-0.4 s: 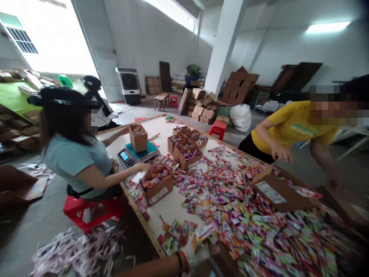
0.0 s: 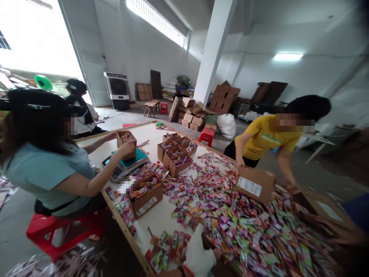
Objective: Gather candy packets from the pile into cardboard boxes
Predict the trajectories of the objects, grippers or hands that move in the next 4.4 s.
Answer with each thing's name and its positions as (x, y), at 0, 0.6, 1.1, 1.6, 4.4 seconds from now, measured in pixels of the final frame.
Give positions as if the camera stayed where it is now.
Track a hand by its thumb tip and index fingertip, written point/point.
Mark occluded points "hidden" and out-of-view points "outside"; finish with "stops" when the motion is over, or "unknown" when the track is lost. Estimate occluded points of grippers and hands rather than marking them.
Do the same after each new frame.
small cardboard box with white label: (218, 262) outside outside outside (184, 212)
left hand: (217, 258)/(202, 227) outside outside outside (181, 203)/(181, 194)

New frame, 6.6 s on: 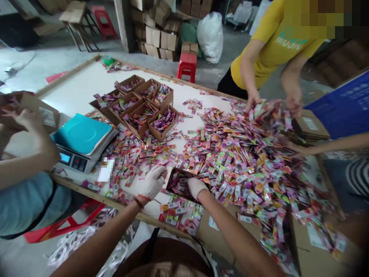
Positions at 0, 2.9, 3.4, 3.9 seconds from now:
small cardboard box with white label: (183, 185) (147, 215) stops
small cardboard box with white label: (228, 235) (238, 234) (245, 237) (238, 244)
right hand: (191, 187)/(188, 186) (292, 276)/(284, 265) (295, 256)/(286, 252) outside/(279, 275)

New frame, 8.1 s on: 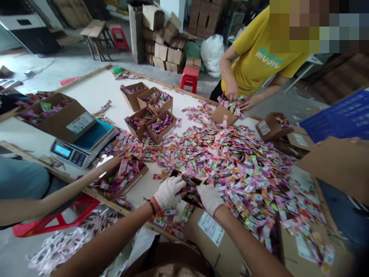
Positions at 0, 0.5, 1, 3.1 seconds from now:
small cardboard box with white label: (190, 190) (187, 188) (188, 186) (142, 194)
small cardboard box with white label: (218, 240) (218, 240) (218, 240) (241, 260)
left hand: (184, 192)/(185, 188) (188, 190)/(195, 176) (180, 177)/(183, 170) (222, 246)/(215, 213)
right hand: (202, 193)/(196, 193) (203, 196)/(200, 185) (220, 182)/(223, 179) (271, 272)/(266, 265)

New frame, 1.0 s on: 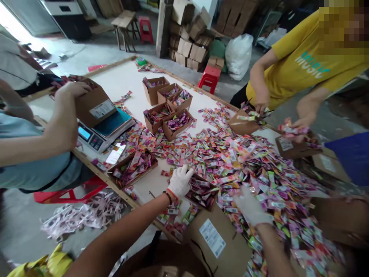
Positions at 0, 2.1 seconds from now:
small cardboard box with white label: (199, 191) (153, 190)
small cardboard box with white label: (218, 243) (241, 273)
left hand: (191, 180)/(194, 172) (227, 261)/(224, 225)
right hand: (233, 193)/(236, 191) outside

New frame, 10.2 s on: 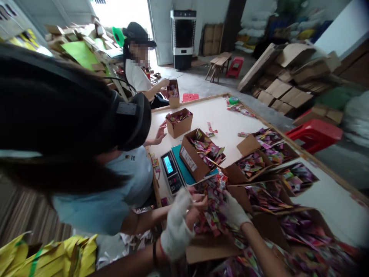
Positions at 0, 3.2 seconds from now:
left hand: (202, 215)/(206, 205) (195, 164)/(201, 166)
right hand: (219, 205)/(222, 193) outside

